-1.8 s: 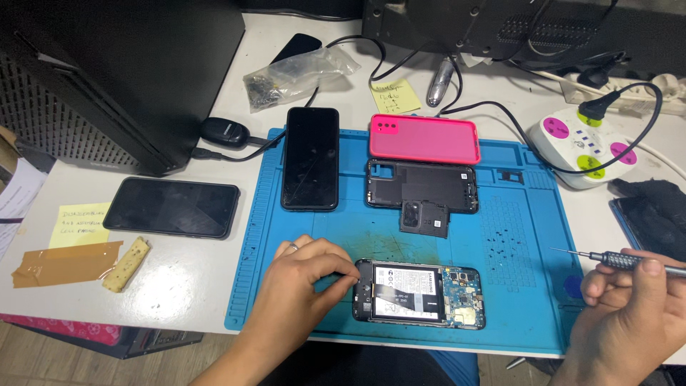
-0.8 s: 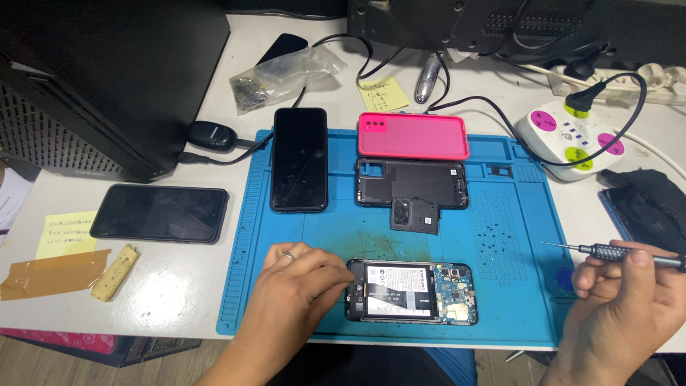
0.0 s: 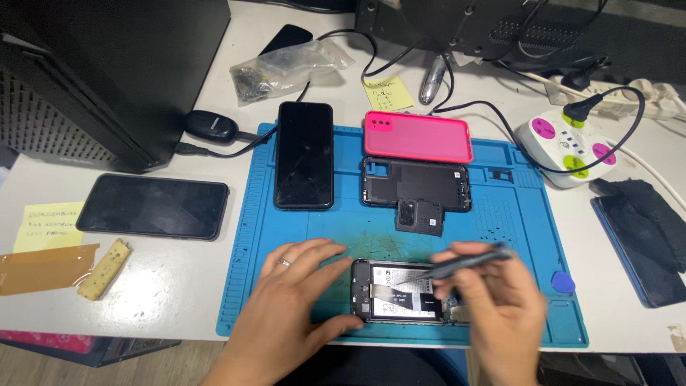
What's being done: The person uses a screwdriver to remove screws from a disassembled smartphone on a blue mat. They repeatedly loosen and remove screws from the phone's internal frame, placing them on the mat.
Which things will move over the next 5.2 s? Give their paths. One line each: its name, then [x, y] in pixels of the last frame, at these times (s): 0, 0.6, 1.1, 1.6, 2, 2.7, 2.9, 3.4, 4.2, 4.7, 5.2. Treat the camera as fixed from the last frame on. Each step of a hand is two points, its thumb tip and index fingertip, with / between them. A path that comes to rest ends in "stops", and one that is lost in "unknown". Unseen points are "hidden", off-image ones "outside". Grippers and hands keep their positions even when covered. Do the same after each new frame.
gray metal precision screwdriver: [454, 265] [390, 262] [391, 262] [369, 264] [366, 267] [366, 270] [374, 273] [366, 272] [364, 282] [373, 279] [377, 279]
right hand: [459, 271]/[456, 250] [391, 266]/[389, 250] [393, 267]/[391, 251] [375, 267]/[363, 256] [371, 268]/[364, 250] [369, 274]/[361, 269] [362, 275]/[379, 268] [373, 271]/[356, 267] [365, 283]/[354, 275] [367, 285]/[374, 279] [372, 280]/[366, 276]

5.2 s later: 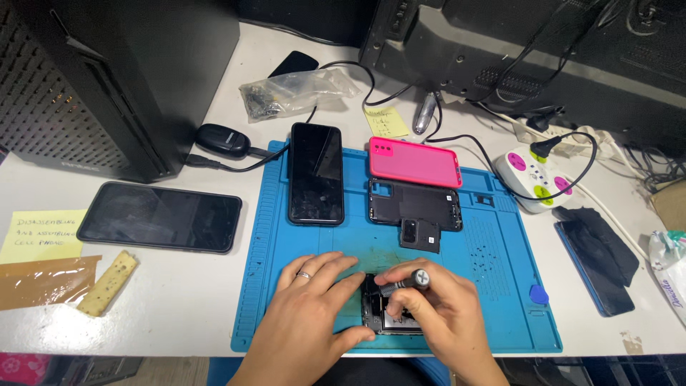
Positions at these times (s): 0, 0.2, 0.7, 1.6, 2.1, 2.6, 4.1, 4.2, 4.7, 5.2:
gray metal precision screwdriver: [400, 285] [406, 282] [545, 271] [626, 282] [621, 283] [608, 280] [547, 293] stops
left hand: [374, 336]/[363, 275] [373, 337]/[362, 276] [369, 327]/[364, 259] [480, 232]/[487, 233] [491, 244]/[487, 250] [452, 254]/[454, 254] [392, 286]/[395, 286] [391, 288]/[395, 286] [390, 292]/[396, 281] [393, 299]/[399, 290]
right hand: [397, 286]/[388, 283] [383, 287]/[398, 280] [542, 267]/[547, 266] [652, 278]/[634, 277] [647, 278]/[629, 278] [635, 275]/[616, 275] [556, 284]/[552, 286] stops

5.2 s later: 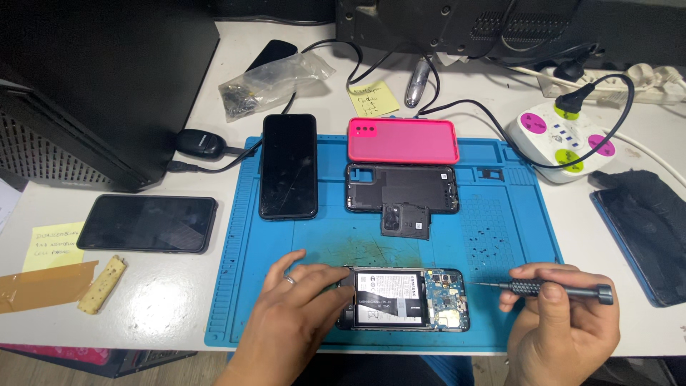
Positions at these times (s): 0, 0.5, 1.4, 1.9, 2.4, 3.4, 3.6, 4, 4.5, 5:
gray metal precision screwdriver: [541, 288] [517, 278] [387, 263] [384, 264] [386, 265] [366, 276] [365, 266] [353, 275] [359, 278] [368, 269]
left hand: [348, 300]/[354, 290] [336, 307]/[340, 300] [341, 340]/[338, 261] [341, 341]/[338, 262] stops
right hand: [550, 280]/[551, 281] [527, 278]/[526, 270] [378, 269]/[379, 259] [371, 272]/[374, 260] [374, 272]/[377, 260] [363, 277]/[383, 284] [354, 270]/[359, 242] [352, 276]/[349, 244] [355, 281]/[357, 274] [357, 276]/[368, 261]

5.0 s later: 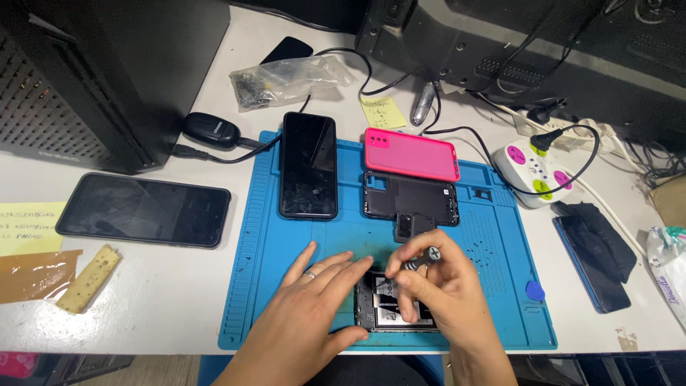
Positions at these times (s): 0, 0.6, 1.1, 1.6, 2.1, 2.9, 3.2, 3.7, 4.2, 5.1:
gray metal precision screwdriver: [408, 267] [406, 276] [408, 273] [407, 274] [403, 276] [401, 277] [416, 271] [412, 276] [408, 280] [543, 264]
right hand: [398, 273]/[406, 260] [407, 276]/[397, 272] [394, 277]/[414, 274] [387, 278]/[422, 280] [404, 276]/[395, 272] [395, 280]/[397, 272] [395, 274]/[408, 252] [397, 278]/[409, 272] [405, 281]/[403, 274] [558, 260]/[550, 246]

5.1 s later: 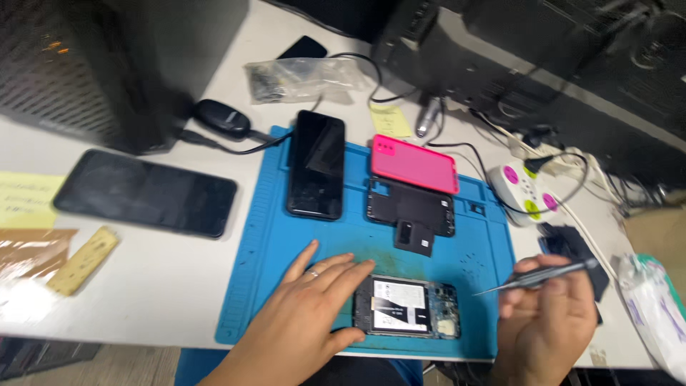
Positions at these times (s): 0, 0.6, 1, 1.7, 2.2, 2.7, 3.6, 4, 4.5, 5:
gray metal precision screwdriver: [536, 278] [588, 297] [584, 297] [584, 301] [516, 321] [468, 312] [489, 280] [488, 285] stops
tiny black screw: hidden hidden hidden hidden [478, 285] [446, 283] hidden hidden hidden hidden
left hand: [362, 341]/[373, 264] [413, 284]/[419, 267] [465, 261]/[462, 261] [474, 258]/[479, 257] [465, 276]/[467, 284] [436, 279]/[442, 284] [367, 296]/[369, 300] [374, 301]/[372, 301] [377, 300]/[382, 295] [372, 295]/[378, 291]
right hand: [550, 275]/[543, 262] [614, 293]/[595, 286] [603, 290]/[587, 285] [605, 294]/[590, 288] [477, 292]/[496, 288] [449, 285]/[450, 285] [470, 278]/[486, 271] [468, 285]/[483, 275] stops

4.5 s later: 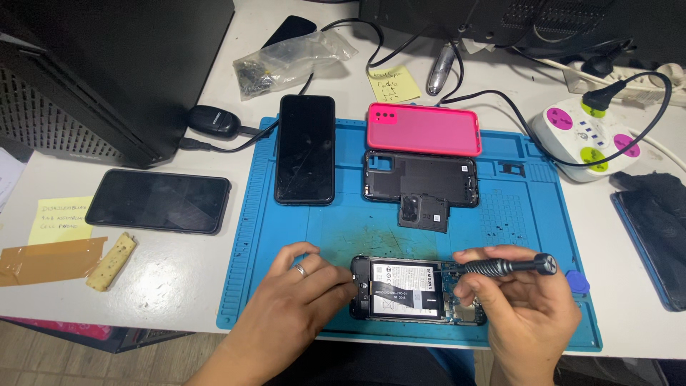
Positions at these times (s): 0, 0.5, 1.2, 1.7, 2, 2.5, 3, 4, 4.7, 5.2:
gray metal precision screwdriver: [496, 267] [498, 267] [396, 275] [391, 273] [390, 274] [370, 270] [364, 281] [361, 285] [365, 285] [364, 296]
left hand: [350, 291]/[359, 284] [340, 286]/[348, 282] [354, 323]/[346, 269] stops
right hand: [473, 269]/[491, 257] [476, 269]/[494, 255] [389, 281]/[383, 269] [388, 278]/[383, 265] [384, 279]/[380, 266] [378, 270]/[358, 263] [368, 279]/[355, 274] [364, 285]/[346, 278] [374, 283]/[357, 277] [362, 299]/[358, 291]

